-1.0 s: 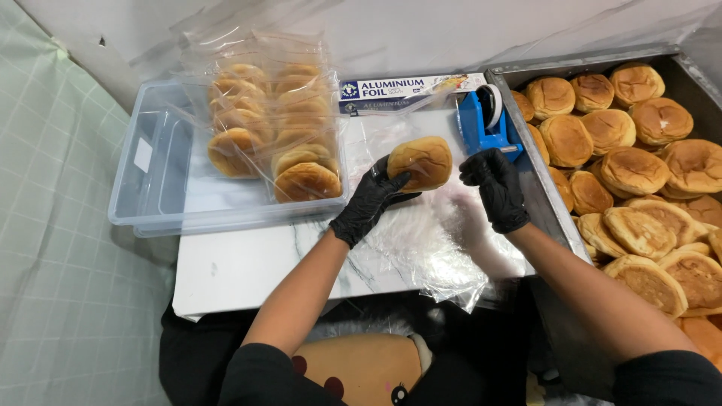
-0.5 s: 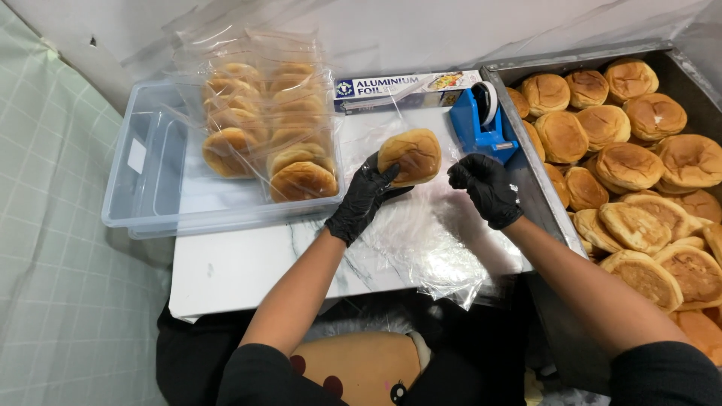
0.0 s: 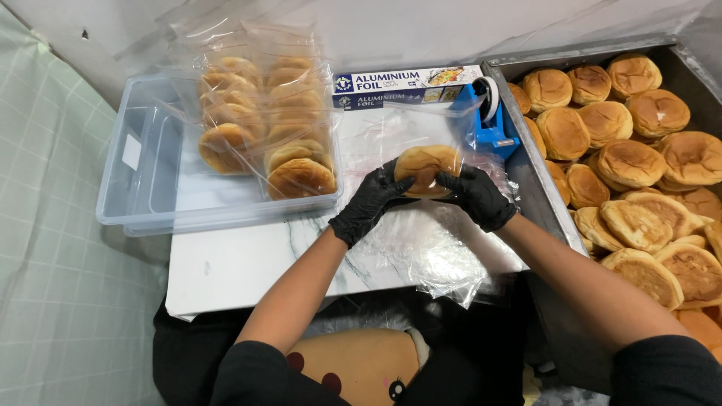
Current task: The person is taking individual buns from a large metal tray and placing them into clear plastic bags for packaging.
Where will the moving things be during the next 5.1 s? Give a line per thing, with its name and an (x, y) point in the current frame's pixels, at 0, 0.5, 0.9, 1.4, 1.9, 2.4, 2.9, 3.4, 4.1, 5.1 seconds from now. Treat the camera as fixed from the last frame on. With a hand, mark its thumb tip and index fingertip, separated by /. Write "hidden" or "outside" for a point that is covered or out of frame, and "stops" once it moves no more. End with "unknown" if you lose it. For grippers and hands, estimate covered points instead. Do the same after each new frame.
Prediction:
bun in a clear plastic bag: (428, 170) (444, 157) (445, 156) (451, 154) (434, 166) (434, 168) (446, 159) (418, 157) (415, 167) (413, 163)
left hand: (422, 176)/(416, 152) (408, 166)/(407, 158) (412, 171)/(406, 163) (398, 158)/(394, 157) (390, 155)/(393, 166) (388, 150)/(390, 159) (382, 158)/(377, 154) (443, 204)/(437, 177) (425, 181)/(415, 154) (412, 162)/(409, 151)
right hand: (430, 171)/(429, 167) (449, 154)/(451, 147) (439, 162)/(448, 145) (453, 154)/(457, 143) (435, 161)/(435, 159) (432, 159)/(433, 163) (443, 161)/(443, 152) (422, 200)/(427, 154) (433, 192)/(430, 143) (458, 171)/(464, 119)

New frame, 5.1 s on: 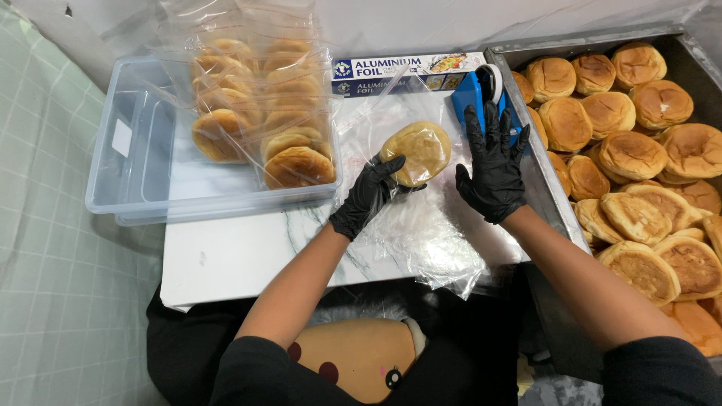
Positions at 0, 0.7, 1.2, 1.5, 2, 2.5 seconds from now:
bun in a clear plastic bag: (415, 153) (410, 148) (422, 148) (457, 143) (441, 162) (353, 207)
left hand: (414, 152)/(411, 141) (396, 144)/(397, 134) (401, 171)/(402, 145) (418, 176)/(421, 138) (428, 176)/(425, 152) (332, 217)/(338, 170)
right hand: (460, 161)/(468, 108) (423, 191)/(420, 150) (412, 197)/(422, 148) (462, 150)/(487, 114) (456, 148)/(457, 127) (476, 145)/(446, 144)

